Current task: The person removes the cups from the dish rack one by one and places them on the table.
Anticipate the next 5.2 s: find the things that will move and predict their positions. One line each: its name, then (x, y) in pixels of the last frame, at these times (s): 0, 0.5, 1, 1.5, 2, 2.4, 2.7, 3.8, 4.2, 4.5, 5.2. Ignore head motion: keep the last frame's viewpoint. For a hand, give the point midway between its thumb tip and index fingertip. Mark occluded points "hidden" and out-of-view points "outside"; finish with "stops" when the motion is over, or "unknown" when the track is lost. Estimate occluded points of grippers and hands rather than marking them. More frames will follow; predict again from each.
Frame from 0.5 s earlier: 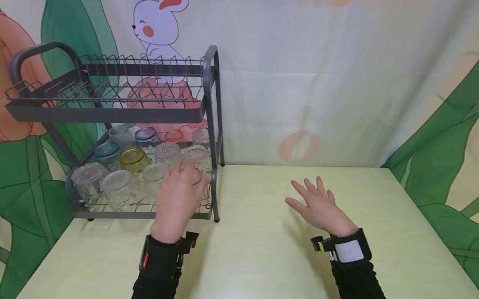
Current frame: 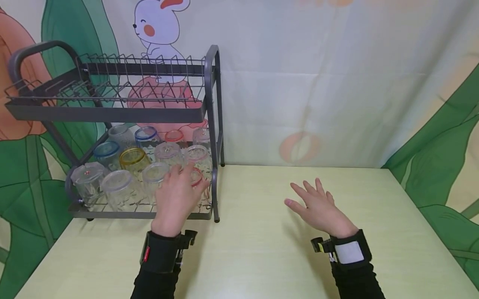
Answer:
pink transparent cup: (192, 187) (193, 186) (193, 185) (192, 183) (192, 183) (193, 181) (194, 181) (216, 176) (223, 173) (232, 172) (241, 171)
left hand: (200, 170) (200, 171) (198, 169) (195, 166) (193, 164) (192, 163) (193, 161) (204, 157) (207, 155) (213, 154) (219, 153)

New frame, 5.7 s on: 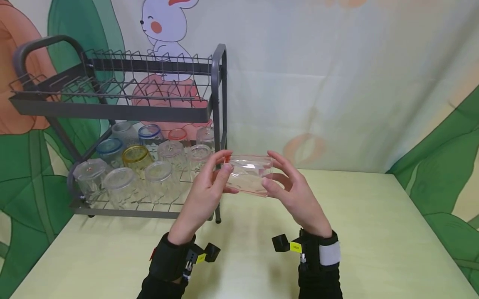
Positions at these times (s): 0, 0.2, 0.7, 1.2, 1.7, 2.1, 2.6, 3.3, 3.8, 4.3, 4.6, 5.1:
pink transparent cup: (249, 174) (248, 174) (251, 176) (253, 173) (256, 174) (259, 172) (251, 174) (255, 172) (256, 169) stops
left hand: (228, 157) (228, 158) (231, 162) (222, 162) (210, 160) (202, 161) (196, 162) (187, 168) (181, 169) (177, 167) stops
right hand: (257, 165) (256, 164) (258, 167) (261, 167) (259, 166) (253, 165) (240, 168) (240, 165) stops

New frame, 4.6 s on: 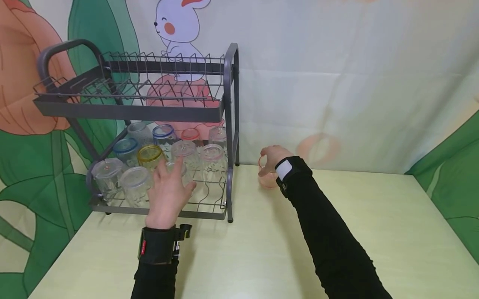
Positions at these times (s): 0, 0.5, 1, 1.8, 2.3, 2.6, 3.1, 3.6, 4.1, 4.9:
clear glass cup: (174, 180) (180, 180) (188, 181) (199, 179) (215, 179) (229, 176) (241, 173) (249, 172) (252, 173) (258, 174)
left hand: (189, 167) (189, 168) (192, 166) (198, 162) (208, 163) (215, 160) (223, 157) (232, 158) (235, 160) (239, 161)
right hand: (253, 163) (251, 163) (250, 155) (252, 153) (258, 166) (254, 169) (257, 167) (260, 167) (261, 168) (264, 170)

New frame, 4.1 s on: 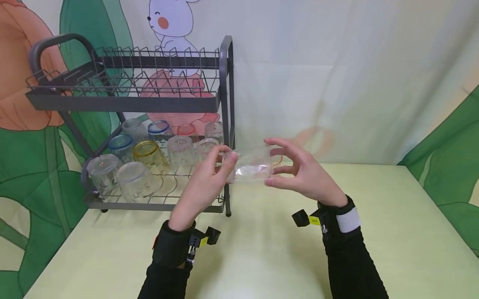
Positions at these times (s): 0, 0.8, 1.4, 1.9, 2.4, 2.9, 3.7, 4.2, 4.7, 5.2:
clear glass cup: (249, 164) (253, 165) (277, 160) (304, 156) (307, 156) (303, 163) (296, 166) (294, 169) stops
clear glass cup: (136, 181) (136, 181) (136, 181) (136, 181) (141, 177) (143, 178) (150, 175) (160, 169) (173, 165) (193, 158)
left hand: (231, 153) (235, 154) (197, 154) (157, 157) (150, 162) (149, 167) (154, 157) (166, 152) (172, 150) (182, 145)
right hand: (257, 160) (259, 162) (275, 155) (291, 150) (294, 151) (286, 155) (280, 156) (277, 155) (279, 149) (280, 138)

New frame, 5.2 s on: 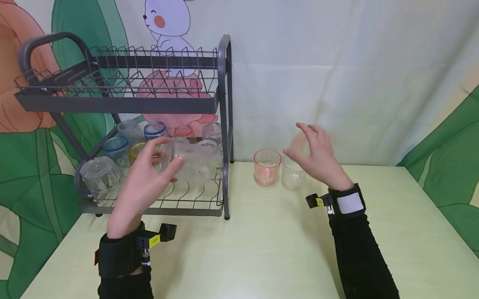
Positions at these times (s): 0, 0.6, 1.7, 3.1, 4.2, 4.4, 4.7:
clear glass cup: (190, 161) (211, 156) (238, 163) (279, 151) (346, 146) (350, 147) (353, 150)
left hand: (179, 148) (197, 145) (219, 150) (216, 159) (139, 153) (135, 154) (126, 159)
right hand: (280, 139) (264, 148) (247, 161) (280, 149) (330, 140) stops

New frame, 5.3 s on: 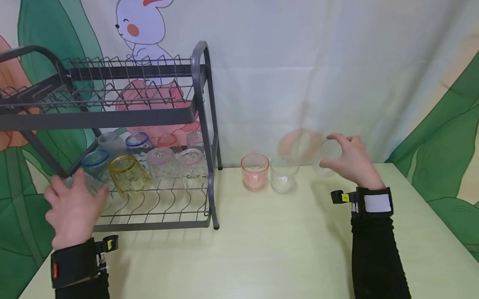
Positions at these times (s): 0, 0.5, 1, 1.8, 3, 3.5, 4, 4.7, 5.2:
clear glass cup: (328, 159) (318, 167) (312, 172) stops
clear ribbed glass cup: (85, 191) (87, 190) (87, 192) (90, 192) (107, 185) (145, 182) (203, 178) (231, 171) (242, 168)
left hand: (104, 175) (105, 176) (104, 177) (105, 178) (112, 169) (139, 165) (188, 161) (214, 155) (225, 155)
right hand: (309, 150) (301, 157) (295, 162) (291, 163) (299, 144) (292, 150) (260, 161) (238, 166) (248, 163)

